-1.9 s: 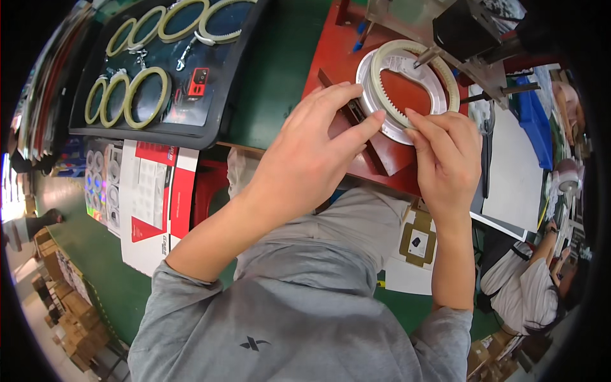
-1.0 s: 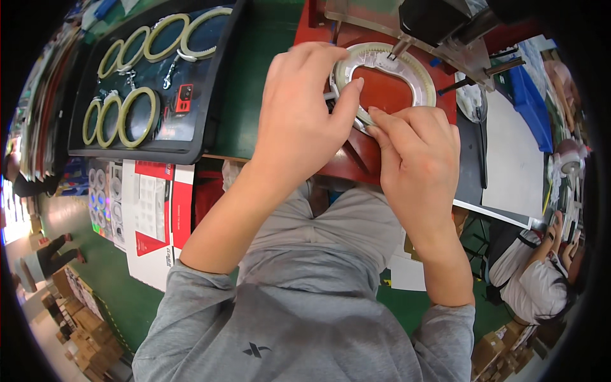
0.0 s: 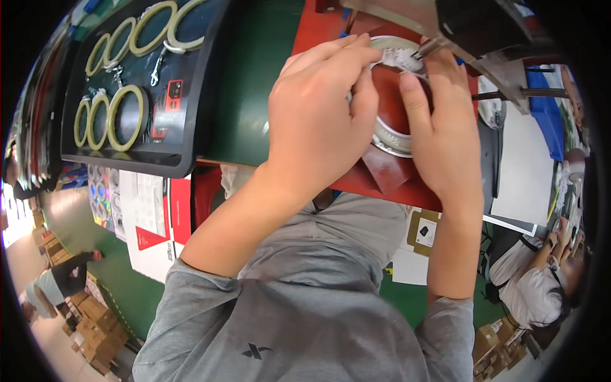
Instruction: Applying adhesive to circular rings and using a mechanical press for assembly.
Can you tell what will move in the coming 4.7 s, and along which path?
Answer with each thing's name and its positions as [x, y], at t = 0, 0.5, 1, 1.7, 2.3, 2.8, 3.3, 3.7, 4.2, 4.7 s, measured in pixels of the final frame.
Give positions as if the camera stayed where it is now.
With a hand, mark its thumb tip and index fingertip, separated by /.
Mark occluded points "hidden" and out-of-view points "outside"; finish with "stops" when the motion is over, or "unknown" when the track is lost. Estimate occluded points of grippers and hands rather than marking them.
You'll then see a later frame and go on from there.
yellowish toothed ring with metal clasp: [399, 95] [404, 97] [386, 90] [402, 198] [530, 190] stops
white plastic ring housing: [399, 97] [399, 97] [386, 90] [404, 192] [530, 189] stops
red and white cardboard sheet: [155, 222] [155, 222] [155, 222] [155, 222] [151, 213] [124, 237] outside [391, 136] [435, 290] [425, 242]
white plastic ring housing: hidden hidden hidden hidden hidden [153, 194] [153, 194] [153, 194] [157, 169] [161, 174]
left hand: [361, 69]/[372, 55] [370, 77]/[355, 45] [353, 76]/[332, 57] [357, 265]/[358, 216] [204, 210]/[173, 195] [141, 244]/[136, 234] [72, 309]/[65, 298] [63, 214]/[54, 213] [169, 165]/[163, 167] [148, 175]/[148, 178]
right hand: [402, 81]/[427, 50] [551, 187]/[581, 180] unknown

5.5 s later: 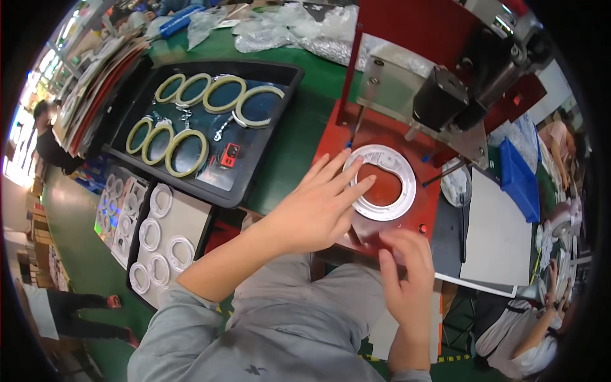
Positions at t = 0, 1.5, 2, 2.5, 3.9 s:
yellowish toothed ring with metal clasp: [260, 106] [354, 254] [372, 266] [361, 242] [389, 275]
black adhesive brush: [463, 227] [463, 227] [463, 227] [464, 219] [440, 251]
left hand: [346, 210]/[369, 178] [320, 242]/[325, 218] [315, 273]/[323, 258] [322, 243]/[332, 226] [340, 249]/[366, 231]
right hand: [384, 255]/[387, 234] [373, 259]/[371, 235] [379, 262]/[437, 223] [468, 228]/[476, 223] [457, 274]/[455, 260]

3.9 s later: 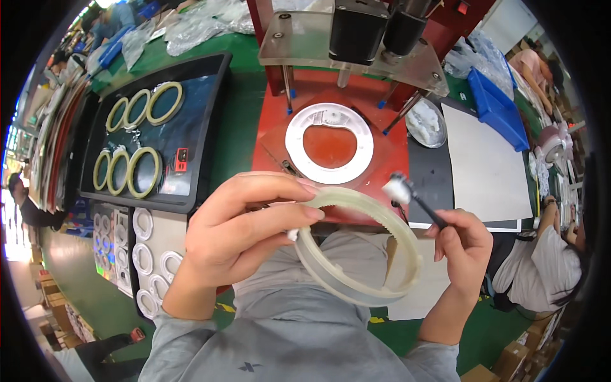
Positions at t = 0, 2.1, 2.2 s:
yellowish toothed ring with metal clasp: [355, 246] [335, 173] [340, 168]
black adhesive brush: [420, 202] [442, 168] [442, 168]
left hand: [291, 230]/[308, 205] [293, 175]/[281, 160] [297, 171]/[284, 158]
right hand: [446, 224]/[440, 209] [352, 213]/[364, 197] [334, 209]/[346, 189]

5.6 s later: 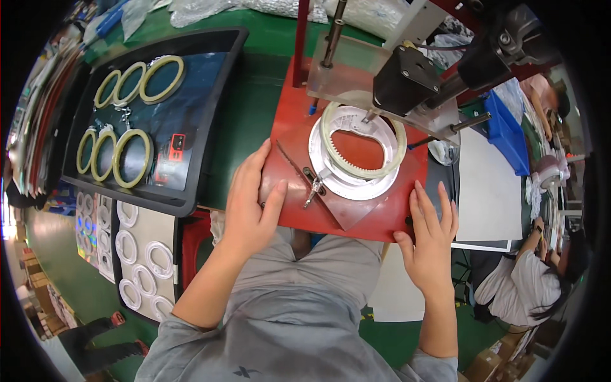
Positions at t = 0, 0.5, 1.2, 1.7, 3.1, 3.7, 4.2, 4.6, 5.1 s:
yellowish toothed ring with metal clasp: [363, 137] [363, 137] [361, 139] [362, 139] [354, 155] [356, 155] [351, 151] [355, 154] [365, 157]
left hand: [281, 184]/[267, 144] [279, 181]/[262, 141] [327, 189]/[333, 181] [321, 184]/[323, 178] [314, 169]/[315, 145] [321, 134]/[332, 122] [326, 138]/[330, 121] [321, 141]/[309, 116] [321, 144]/[312, 140]
right hand: [401, 232]/[415, 195] [405, 201]/[409, 174] [375, 176]/[372, 164] [369, 180]/[370, 163] [352, 191]/[351, 175] [362, 187]/[365, 158] [357, 150]/[380, 112] unknown

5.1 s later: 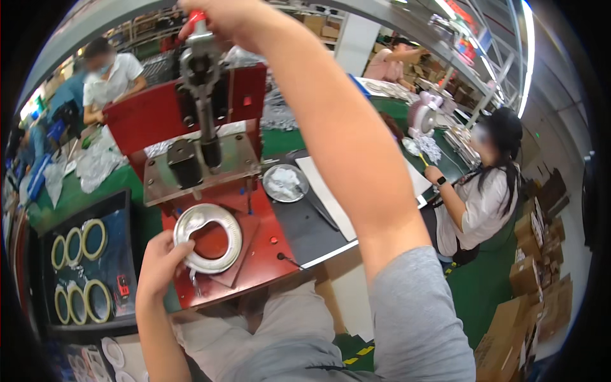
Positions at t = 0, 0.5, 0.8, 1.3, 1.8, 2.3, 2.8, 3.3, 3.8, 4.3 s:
white plastic ring housing: [207, 239] [232, 271] [357, 186] [383, 188] [357, 204] [357, 204] hidden hidden hidden hidden
yellowish toothed ring with metal clasp: [207, 239] [221, 272] [355, 187] [383, 189] [357, 204] [357, 204] hidden hidden hidden hidden
white plastic ring housing: [154, 380] [154, 380] [154, 380] outside [158, 352] [192, 247] [208, 239] stops
yellowish toothed ring with metal clasp: [96, 301] [96, 301] [96, 301] [96, 301] [96, 301] [96, 301] [96, 301] [101, 288] [188, 309] [234, 298]
left hand: [192, 245]/[189, 246] [242, 306]/[230, 283] [233, 331]/[235, 329] [168, 375]/outside [157, 359]/[168, 364] [227, 271]/[222, 249] [123, 274]/[121, 260] [89, 283]/[83, 280] [171, 305]/[156, 296] [214, 328]/[211, 309]
right hand: [180, 1]/[184, 29] [272, 282]/[261, 259] [378, 191]/[368, 194] [381, 189]/[370, 184] [315, 253]/[309, 250] [264, 265]/[258, 256] [246, 294]/[231, 257] [249, 338]/[237, 331] [213, 327]/[196, 296] [230, 291]/[232, 274]

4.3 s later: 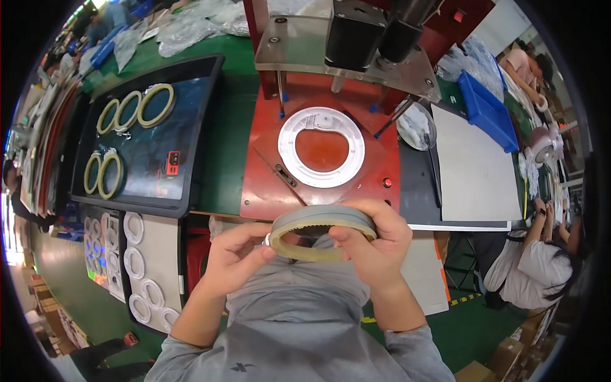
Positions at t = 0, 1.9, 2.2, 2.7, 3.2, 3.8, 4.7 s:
black adhesive brush: [434, 174] [434, 174] [432, 165] [439, 132] [440, 175] [356, 228] [389, 291]
yellowish toothed ring with metal clasp: [323, 234] [353, 231] [328, 215] [326, 216] [328, 246] [341, 273] [325, 271]
left hand: [273, 254]/[280, 230] [302, 254]/[308, 229] [284, 230]/[288, 212] [284, 230]/[287, 208] [268, 233]/[276, 211] [285, 238]/[300, 223] [290, 286]/[305, 287]
right hand: [329, 227]/[339, 206] [405, 227]/[384, 237] [435, 178]/[442, 177] [445, 144]/[447, 145] [454, 194]/[444, 191] [396, 246]/[392, 229] [434, 274]/[419, 274]

